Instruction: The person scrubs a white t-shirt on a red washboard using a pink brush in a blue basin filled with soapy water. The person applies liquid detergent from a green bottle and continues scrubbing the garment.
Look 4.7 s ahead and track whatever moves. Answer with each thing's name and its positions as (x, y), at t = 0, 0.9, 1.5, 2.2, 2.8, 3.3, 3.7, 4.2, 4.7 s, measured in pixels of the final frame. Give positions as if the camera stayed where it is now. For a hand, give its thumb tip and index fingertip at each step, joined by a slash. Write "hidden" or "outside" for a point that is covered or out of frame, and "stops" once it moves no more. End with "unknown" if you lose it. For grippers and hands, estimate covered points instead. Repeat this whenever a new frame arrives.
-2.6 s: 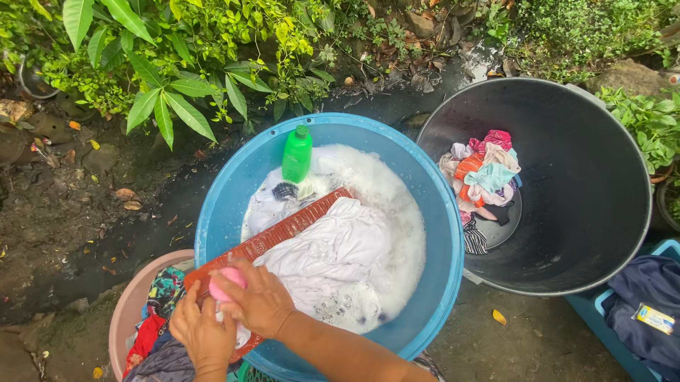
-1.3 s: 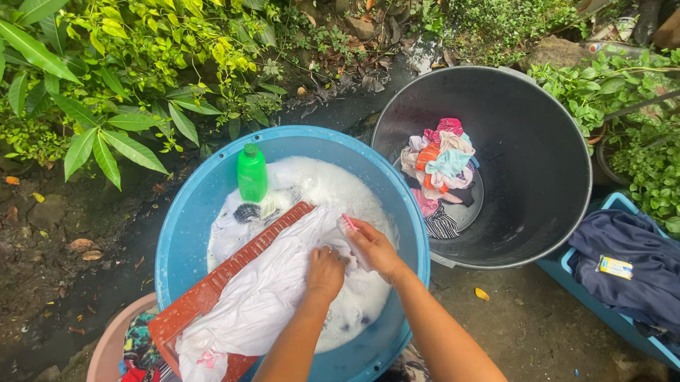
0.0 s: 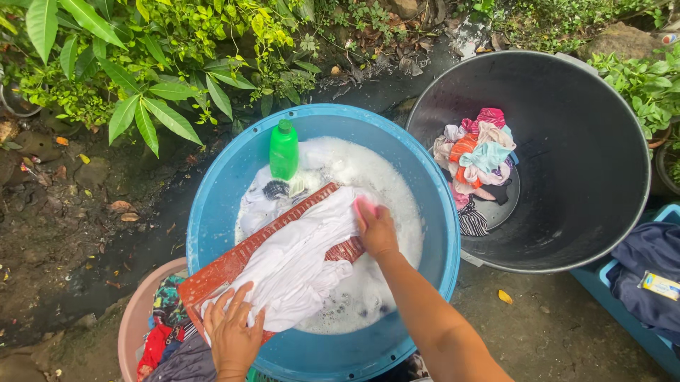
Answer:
white t-shirt: (292, 265) (285, 270) (298, 262) (313, 262) (327, 253) (324, 246) (326, 256) stops
pink scrub brush: (364, 210) (351, 222) (411, 155) (357, 202) (367, 228) (295, 250) (256, 299) (261, 296) (276, 291)
left hand: (263, 315)/(252, 315) (299, 239)/(298, 229) (180, 330)/(193, 296) (234, 335)/(225, 332) (278, 264)/(281, 264) (237, 311)/(225, 311) stops
right hand: (347, 223)/(347, 203) (346, 234)/(350, 213) (394, 169)/(395, 141) (350, 202)/(361, 194) (367, 232)/(373, 219) (299, 268)/(289, 246) (272, 299)/(261, 276) (279, 296)/(267, 273) (291, 294)/(285, 268)

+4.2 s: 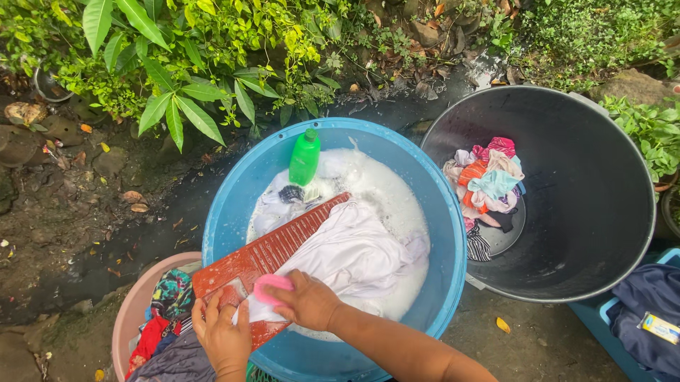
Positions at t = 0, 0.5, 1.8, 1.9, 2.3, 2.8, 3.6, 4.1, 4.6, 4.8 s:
white t-shirt: (340, 255) (341, 256) (352, 269) (355, 255) (361, 262) (349, 263) (338, 281) (321, 258) (337, 266) (336, 258)
pink scrub brush: (273, 290) (288, 286) hidden hidden hidden hidden hidden hidden hidden hidden
left hand: (247, 303)/(236, 307) (249, 302)/(237, 306) (309, 236)/(337, 234) (302, 236)/(334, 233) (349, 257)/(347, 248) (304, 255)/(317, 256) (292, 233)/(304, 229) (297, 225)/(309, 227) (302, 244)/(318, 236) (298, 239)/(323, 232)
right hand: (291, 291)/(281, 268) (302, 290)/(298, 264) (278, 236)/(303, 245) (275, 247)/(297, 253) (334, 178)/(348, 198) (385, 229)/(361, 216) (302, 245)/(314, 236) (293, 261)/(287, 242) (297, 228)/(293, 221) (261, 282)/(268, 268)

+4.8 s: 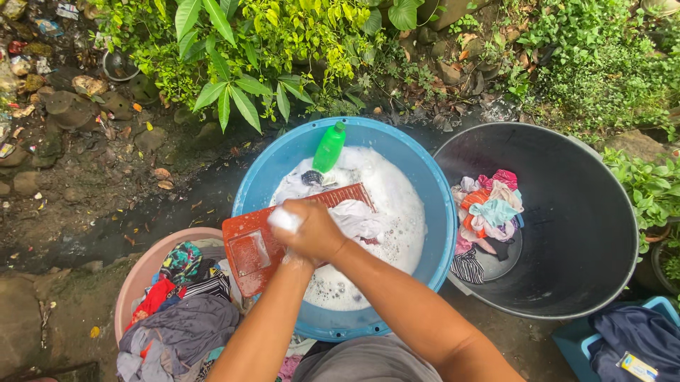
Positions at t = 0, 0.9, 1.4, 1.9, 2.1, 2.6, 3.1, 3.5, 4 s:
white t-shirt: (340, 221) (299, 233) (319, 232) (325, 228) (319, 222) (306, 229) (306, 213) (339, 202) (326, 209)
left hand: (310, 206)/(331, 208) (248, 210)/(262, 217) (289, 211)/(299, 212) (286, 202)/(300, 206) (270, 190)/(283, 198) (280, 222)/(305, 212) (299, 210)/(317, 211) (307, 234)/(301, 216) (280, 194)/(298, 193)
right hand: (280, 216)/(287, 208) (337, 209)/(327, 205) (273, 202)/(291, 211) (331, 195)/(337, 179) (326, 245)/(331, 221) (261, 266)/(272, 267) (301, 211)/(310, 219) (388, 131)/(390, 149) (362, 191)/(354, 190)

